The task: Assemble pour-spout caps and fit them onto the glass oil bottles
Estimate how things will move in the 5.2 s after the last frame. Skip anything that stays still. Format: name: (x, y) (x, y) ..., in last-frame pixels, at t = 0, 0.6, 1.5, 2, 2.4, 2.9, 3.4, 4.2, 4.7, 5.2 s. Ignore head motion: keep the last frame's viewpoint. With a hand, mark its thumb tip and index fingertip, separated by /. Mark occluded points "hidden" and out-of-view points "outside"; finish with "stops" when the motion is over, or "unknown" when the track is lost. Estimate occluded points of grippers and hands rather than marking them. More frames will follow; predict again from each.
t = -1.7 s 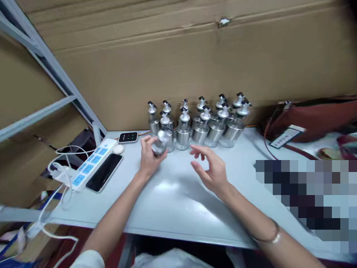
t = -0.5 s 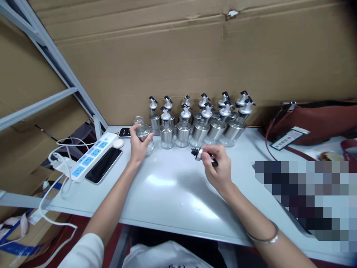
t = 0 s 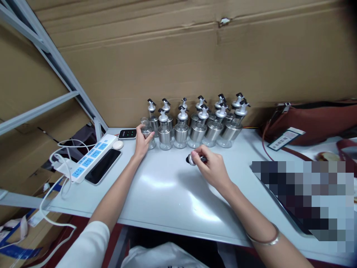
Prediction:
silver pour spout: (194, 159) (185, 159) (181, 178) (176, 167) (174, 165) (179, 165) (175, 159) (172, 157) (171, 158) (173, 160)
black spout lever: (202, 161) (196, 160) (191, 160) stops
small black spout tip cap: hidden hidden hidden (179, 165) (181, 165) (183, 165) (185, 165) (189, 169) (189, 166) (195, 177)
black round stopper: (189, 159) (180, 158) (174, 165) (171, 168) hidden hidden hidden hidden hidden hidden
left hand: (154, 131)/(145, 126) (187, 171)/(185, 154) (186, 180)/(183, 179) (176, 169)/(176, 168) (177, 168)/(176, 164) (183, 165)/(179, 163) (178, 160)/(177, 157) (174, 157)/(175, 156) (172, 157)/(174, 157) (172, 161)/(174, 159)
right hand: (192, 152)/(195, 158) (185, 157)/(184, 154) (179, 172)/(193, 182) (191, 157)/(198, 162) (180, 166)/(182, 173) (183, 162)/(190, 175) (191, 172)/(188, 173) (196, 174)/(193, 176) (195, 169)/(190, 172) (196, 161)/(190, 160)

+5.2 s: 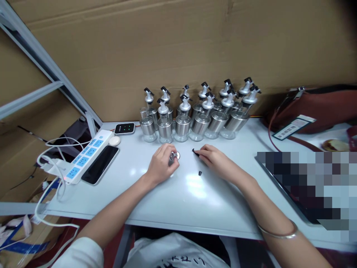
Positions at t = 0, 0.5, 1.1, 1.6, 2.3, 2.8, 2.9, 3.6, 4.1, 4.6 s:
silver pour spout: (175, 156) (177, 157) (176, 156) (177, 155) (185, 159) (181, 159) (181, 160) (174, 161) (164, 153) (166, 150)
small black spout tip cap: (200, 173) (200, 173) (207, 177) (198, 164) hidden hidden hidden hidden hidden (198, 165)
black round stopper: hidden hidden hidden hidden hidden hidden hidden (178, 162) (180, 160) (168, 172)
left hand: (174, 157)/(177, 155) (177, 158)/(180, 156) (176, 157)/(179, 155) (177, 157)/(178, 156) (182, 164)/(187, 156) (179, 158)/(180, 155) (181, 160)/(179, 159) (175, 165)/(176, 165) (174, 157)/(170, 155) (173, 152)/(170, 145)
right hand: (199, 155)/(192, 154) (199, 152)/(190, 153) (208, 180)/(203, 182) (200, 165)/(195, 166) (185, 164)/(191, 162) (180, 156)/(185, 160) (179, 158)/(187, 162) (185, 167)/(180, 172) (187, 166)/(176, 165) (180, 175)/(168, 169)

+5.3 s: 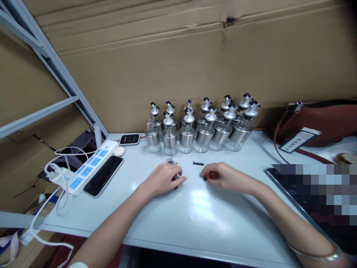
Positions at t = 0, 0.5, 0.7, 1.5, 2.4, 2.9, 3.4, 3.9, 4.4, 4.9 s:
glass oil bottle with steel sleeve: (170, 140) (169, 140) (170, 140) (172, 156) (168, 142) (171, 139) stops
silver pour spout: (168, 120) (167, 118) (167, 118) (215, 163) (222, 157) (212, 159) (196, 170) (175, 163) (180, 169) (180, 169)
black spout lever: hidden (165, 112) (165, 113) (232, 162) (240, 173) (231, 171) (219, 171) (190, 169) (188, 170) (194, 168)
small black spout tip cap: hidden hidden hidden hidden hidden hidden (200, 162) (177, 155) (183, 160) (184, 161)
black round stopper: hidden hidden hidden (208, 164) (213, 155) (204, 158) (192, 175) (171, 167) (176, 174) (174, 178)
left hand: (184, 178)/(180, 178) (170, 121)/(169, 118) (171, 122)/(169, 121) (224, 179)/(209, 162) (173, 113)/(171, 119) (171, 116)/(172, 120) (201, 180)/(201, 167) (179, 169)/(177, 158) (185, 177)/(184, 164) (182, 176)/(184, 165)
right hand: (210, 180)/(201, 180) (207, 163)/(200, 157) (206, 164)/(200, 158) (216, 159)/(217, 168) (230, 158)/(222, 161) (216, 157)/(217, 166) (201, 164)/(211, 176) (207, 166)/(207, 165) (193, 175)/(190, 175) (199, 170)/(197, 174)

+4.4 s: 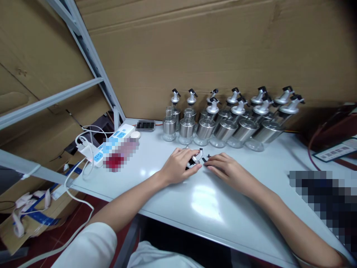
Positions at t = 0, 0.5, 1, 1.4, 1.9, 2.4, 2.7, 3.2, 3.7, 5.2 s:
silver pour spout: (196, 158) (196, 158) (198, 164) (200, 169) (200, 170) (198, 167) (197, 166) (198, 167) (196, 163) (198, 156)
black spout lever: (204, 160) (210, 160) (210, 158) (212, 158) (212, 158) (212, 158) (212, 158) (212, 158) (212, 158) hidden
small black spout tip cap: (201, 150) (202, 151) (205, 162) (205, 167) hidden hidden hidden (217, 173) (216, 174) hidden
black round stopper: (191, 162) (189, 166) (192, 170) (194, 173) (194, 172) (192, 170) (191, 169) (191, 169) (189, 166) (205, 159)
left hand: (201, 166)/(200, 154) (197, 165)/(201, 155) (202, 168)/(200, 165) (202, 171)/(202, 169) (202, 171)/(201, 170) (200, 169)/(200, 167) (200, 168)/(199, 167) (200, 168)/(200, 167) (200, 163)/(200, 160) (195, 159)/(197, 149)
right hand: (208, 167)/(203, 166) (214, 163)/(211, 167) (215, 161)/(210, 162) (207, 169)/(203, 169) (206, 167)/(206, 172) (216, 162)/(212, 164) (216, 163)/(216, 166) (219, 175)/(217, 173) (222, 173)/(219, 174) (200, 162)/(200, 165)

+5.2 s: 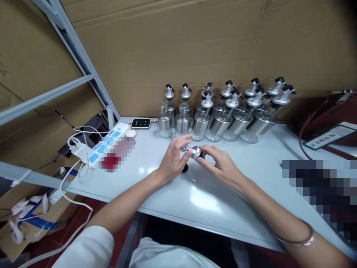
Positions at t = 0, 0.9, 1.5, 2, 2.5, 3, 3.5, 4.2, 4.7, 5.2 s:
glass oil bottle with steel sleeve: (200, 125) (200, 125) (200, 125) (200, 125) (200, 125) (200, 125) (200, 125) (200, 125) (200, 125) (225, 133)
silver pour spout: (194, 151) (192, 157) (195, 152) (196, 148) (193, 151) (188, 154) (179, 144) (182, 146) (190, 147) (190, 147)
silver pour spout: (208, 102) (208, 102) (208, 102) (208, 102) (208, 102) (208, 102) (208, 102) (208, 102) (208, 102) (215, 105)
black round stopper: (201, 153) (198, 160) (202, 154) (199, 150) (198, 153) (193, 156) (201, 156) (190, 172) stops
left hand: (191, 154)/(193, 144) (190, 145)/(181, 159) (190, 143)/(185, 158) (190, 149)/(186, 153) (186, 142)/(181, 156) (189, 142)/(175, 155) (175, 137)/(174, 146) (180, 151)/(180, 149) (205, 113)/(198, 98) (235, 109)/(221, 102)
right hand: (197, 157)/(197, 160) (195, 161)/(203, 165) (203, 157)/(211, 164) (201, 151)/(200, 154) (198, 159)/(203, 160) (197, 162)/(193, 164) (203, 159)/(201, 158) (190, 176)/(179, 169) (216, 149)/(207, 149) (211, 146)/(232, 121)

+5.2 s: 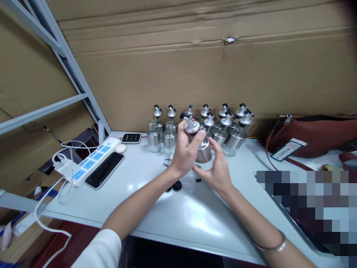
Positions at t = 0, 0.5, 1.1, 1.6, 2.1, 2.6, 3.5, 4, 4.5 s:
glass oil bottle with steel sleeve: (202, 149) (209, 176) (198, 162) (185, 141) stops
silver pour spout: (191, 126) (183, 134) (178, 131) (183, 128) (186, 128) (191, 170) (178, 166) (178, 163) (178, 168)
black spout lever: (185, 117) (180, 122) (174, 127) (184, 122) (186, 125) (190, 176) (200, 162) (195, 161) hidden
left hand: (204, 130)/(195, 123) (205, 138)/(193, 141) (192, 128)/(188, 127) (191, 128)/(193, 120) (189, 131)/(193, 122) (204, 191)/(194, 178) (187, 174)/(178, 166) (184, 169)/(182, 161) (182, 170)/(179, 167)
right hand: (193, 160)/(207, 139) (200, 178)/(183, 181) (199, 166)/(189, 161) (211, 149)/(217, 133) (209, 149)/(211, 139) (193, 177)/(188, 159) (202, 157)/(200, 160) (200, 163)/(194, 165) (191, 164)/(186, 162)

